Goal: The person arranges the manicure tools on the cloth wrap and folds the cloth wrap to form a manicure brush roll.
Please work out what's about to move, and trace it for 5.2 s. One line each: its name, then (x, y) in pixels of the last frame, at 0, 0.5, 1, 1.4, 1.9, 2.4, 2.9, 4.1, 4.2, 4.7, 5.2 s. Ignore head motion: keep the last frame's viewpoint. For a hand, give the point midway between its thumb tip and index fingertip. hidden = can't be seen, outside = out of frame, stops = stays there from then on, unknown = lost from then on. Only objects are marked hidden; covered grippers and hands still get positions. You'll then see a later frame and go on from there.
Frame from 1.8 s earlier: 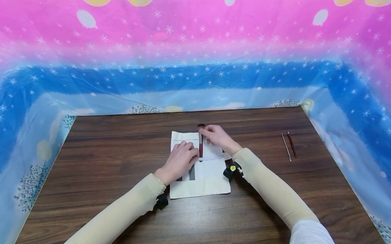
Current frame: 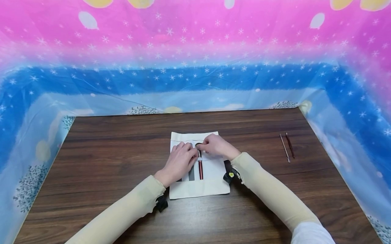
silver metal cuticle pusher: (285, 148) (285, 148) (285, 148) (285, 148) (285, 148) (285, 148) (287, 150) (282, 147) (280, 147) (267, 147) (252, 144)
left hand: (193, 157) (193, 156) (194, 156) (198, 156) (200, 156) stops
right hand: (198, 148) (198, 151) (198, 151) (211, 144) (237, 141) (264, 137) (274, 140) (268, 141) (267, 141) (253, 139) (239, 136)

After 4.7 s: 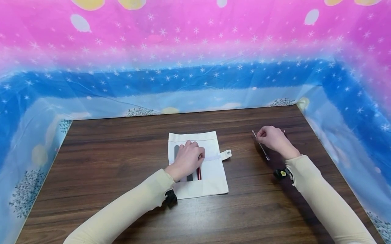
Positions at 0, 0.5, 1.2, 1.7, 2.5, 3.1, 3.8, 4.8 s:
silver metal cuticle pusher: (261, 146) (246, 143) (223, 140) (210, 140) (204, 140) (203, 145) (204, 152) (206, 165)
right hand: (251, 137) (237, 135) (215, 132) (205, 131) (200, 131) (198, 132) (198, 136) (200, 145)

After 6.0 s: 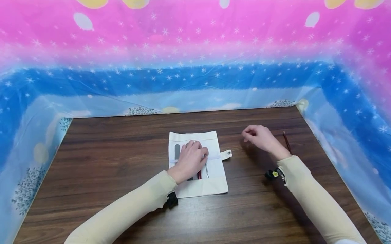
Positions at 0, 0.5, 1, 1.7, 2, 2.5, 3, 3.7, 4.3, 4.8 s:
slim dark red manicure tool: (287, 142) (287, 140) (286, 139) (287, 142) (284, 141) (281, 140) (264, 139) (229, 136) (213, 141) (211, 147)
right hand: (237, 134) (266, 133) (278, 133) (278, 138) (277, 138) (273, 138) (255, 131) (224, 124) (208, 129) (206, 135)

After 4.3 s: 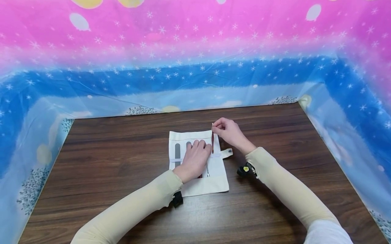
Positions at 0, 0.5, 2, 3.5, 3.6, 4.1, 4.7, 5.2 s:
red-handled fluffy brush: (200, 176) (200, 176) (200, 176) (198, 161) (199, 161) (201, 159) (204, 156) (205, 156)
silver metal cuticle pusher: (208, 168) (208, 168) (208, 168) (205, 160) (206, 160) (207, 156) (207, 150) (204, 150)
slim dark red manicure tool: (213, 140) (211, 146) (212, 159) (211, 157) (211, 156) (211, 151) (207, 145) (203, 144)
left hand: (203, 152) (204, 151) (202, 150) (188, 136) (187, 136) (179, 140) (173, 152) (171, 162)
right hand: (208, 127) (206, 134) (211, 142) (201, 187) (202, 186) (216, 179) (226, 166) (228, 158)

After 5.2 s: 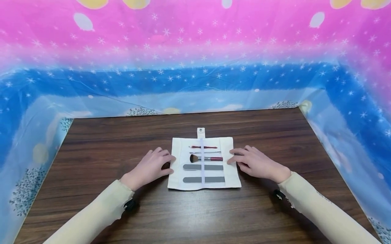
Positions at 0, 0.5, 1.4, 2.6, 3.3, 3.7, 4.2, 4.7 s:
slim dark red manicure tool: (203, 147) (202, 147) (202, 147) (202, 147) (202, 147) (202, 147) (203, 154) (203, 162)
left hand: (172, 164) (172, 167) (176, 181) (175, 160) (177, 166) (176, 163) (176, 167) (174, 167)
right hand: (228, 161) (227, 161) (226, 178) (222, 158) (224, 163) (225, 160) (226, 165) (227, 161)

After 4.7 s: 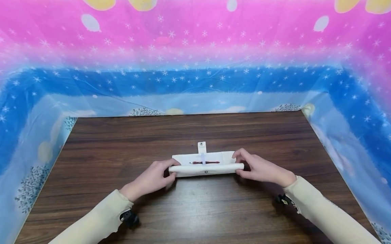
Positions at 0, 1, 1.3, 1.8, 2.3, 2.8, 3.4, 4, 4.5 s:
left hand: (176, 168) (173, 153) (179, 155) (181, 155) (180, 159) stops
right hand: (229, 162) (224, 151) (223, 150) (222, 149) (205, 141) (198, 141) (200, 148) (201, 155) (201, 157)

